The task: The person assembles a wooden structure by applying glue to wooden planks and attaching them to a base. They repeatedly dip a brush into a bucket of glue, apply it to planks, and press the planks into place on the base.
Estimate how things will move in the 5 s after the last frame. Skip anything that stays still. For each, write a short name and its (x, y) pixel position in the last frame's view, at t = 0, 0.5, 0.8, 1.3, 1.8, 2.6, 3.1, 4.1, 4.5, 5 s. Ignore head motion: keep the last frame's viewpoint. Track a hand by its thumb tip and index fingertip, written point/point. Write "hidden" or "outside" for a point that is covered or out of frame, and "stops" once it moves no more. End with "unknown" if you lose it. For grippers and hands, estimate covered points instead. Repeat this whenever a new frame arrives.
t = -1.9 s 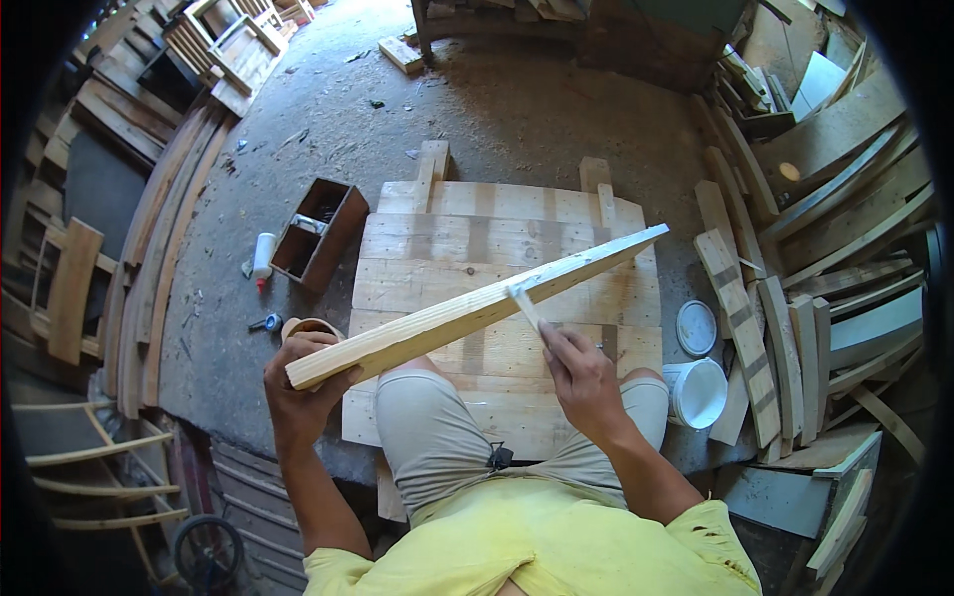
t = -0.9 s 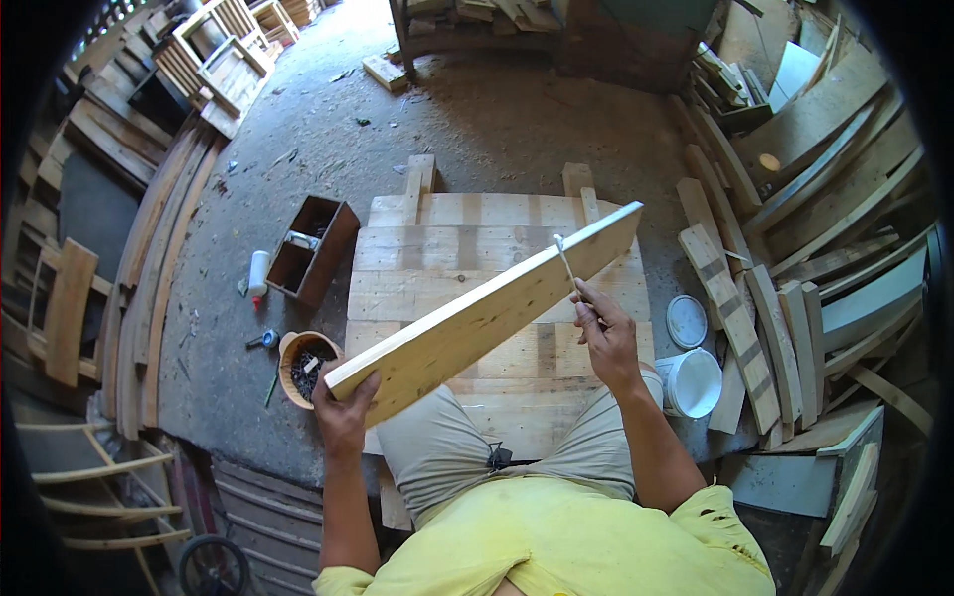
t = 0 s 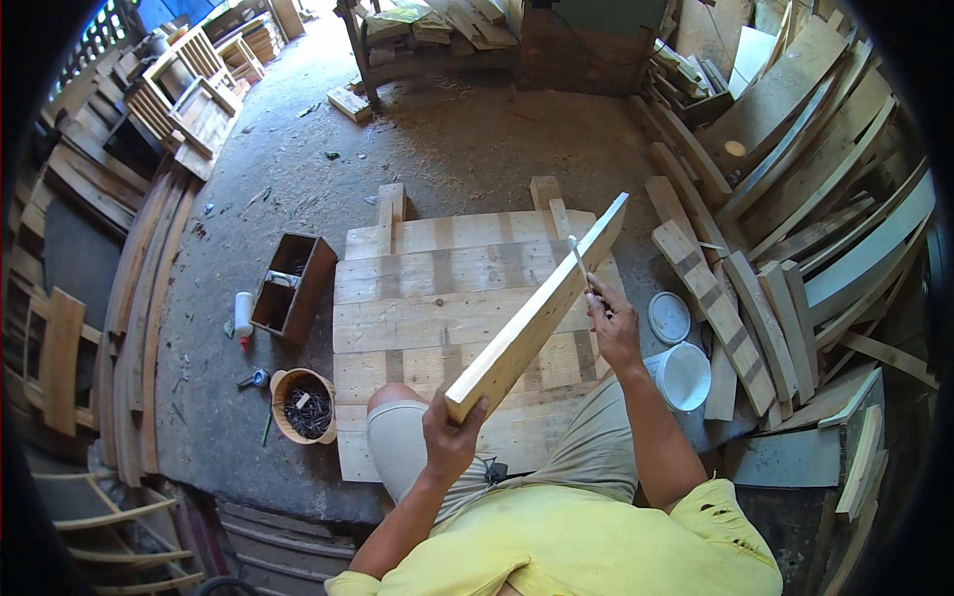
pale wooden plank: (540, 308) (554, 310) (558, 312) (564, 317) (567, 312) (570, 312) (565, 311) (566, 315) (563, 313) (570, 310)
thin wooden glue applicator stick: (581, 268) (581, 273) (575, 322) (563, 376) (603, 303) (602, 303) (565, 362) (562, 367) (552, 370) (576, 338)
left hand: (482, 401)/(464, 379) (500, 402)/(488, 373) (508, 406)/(497, 372) (515, 411)/(509, 376) (514, 403)/(507, 376) stops
right hand: (590, 296)/(589, 274) (591, 299)/(590, 279) (590, 358)/(584, 331) (607, 409)/(586, 381) (619, 331)/(614, 309) (626, 321)/(615, 305) (597, 385)/(584, 361) (599, 395)/(582, 374) (593, 407)/(573, 383) (609, 371)/(592, 347)

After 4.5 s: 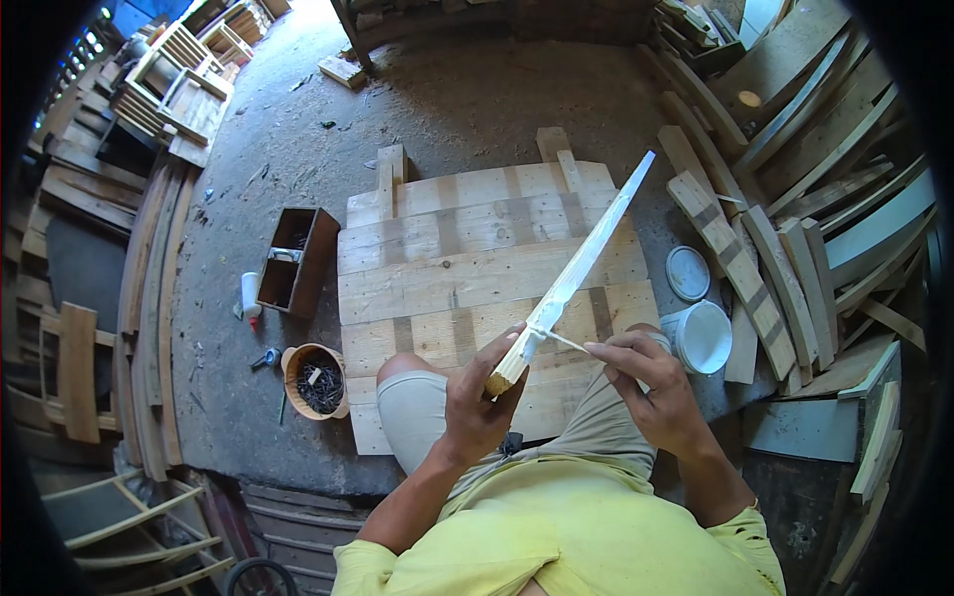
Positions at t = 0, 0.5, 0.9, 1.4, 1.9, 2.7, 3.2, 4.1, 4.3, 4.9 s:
pale wooden plank: (574, 274) (582, 271) (583, 269) (589, 263) (598, 264) (587, 297) (554, 285) (457, 167) (449, 183) (443, 192)
thin wooden glue applicator stick: (563, 340) (588, 302) (602, 278) (622, 271) (720, 307) hidden hidden hidden hidden hidden
left hand: (525, 373)/(515, 340) (527, 371)/(516, 340) (526, 372)/(515, 340) (517, 373)/(506, 342) (513, 379)/(504, 350) (540, 403)/(580, 377) (472, 363)/(505, 348) (442, 253)/(427, 241) stops
right hand: (609, 380)/(587, 354) (627, 338)/(608, 312) (628, 317)/(613, 292) (644, 298)/(632, 276) (721, 314)/(718, 302) (574, 237)/(570, 218) (554, 219)/(584, 235) (468, 136)/(498, 144) (448, 146)/(478, 151) (445, 165)/(473, 164)

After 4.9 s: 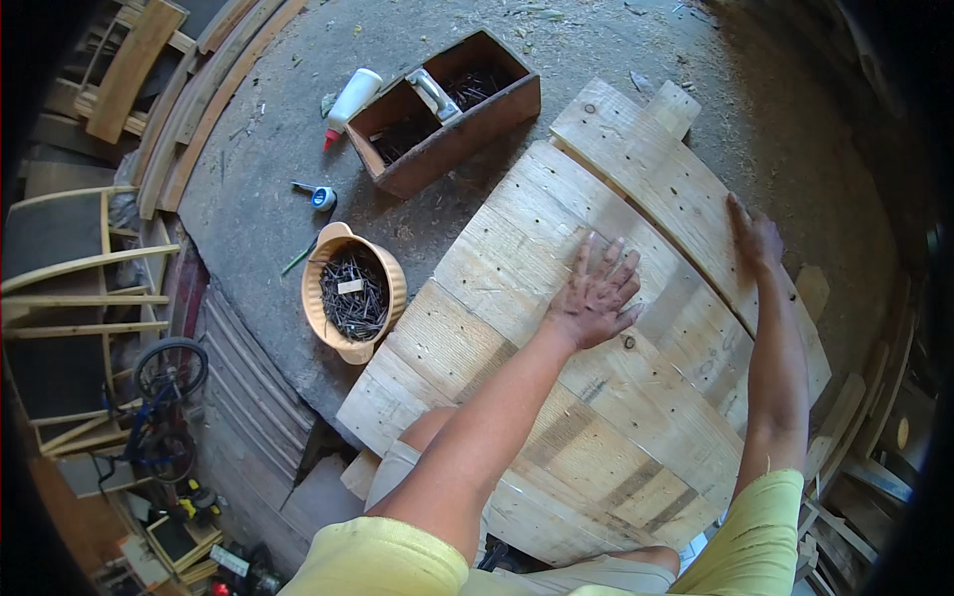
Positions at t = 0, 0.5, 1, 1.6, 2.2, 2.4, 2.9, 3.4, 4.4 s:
pale wooden plank: (690, 212) (686, 208) (701, 213) (704, 209) (695, 229) (727, 267) (738, 281) stops
left hand: (639, 311)/(634, 273) (640, 311)/(636, 275) (642, 310)/(646, 277) (556, 163)/(522, 120) (523, 162)/(519, 125) (579, 179)/(590, 143) (683, 241)/(689, 211) (675, 235)/(680, 206) (684, 241)/(689, 211)
right hand: (730, 198)/(745, 222) (726, 206)/(740, 228) (735, 219)/(755, 221) (742, 220)/(753, 229) (718, 217)/(732, 227) (727, 217)/(735, 221) (729, 213)/(731, 216) (775, 269)/(779, 253) (794, 414)/(796, 407)

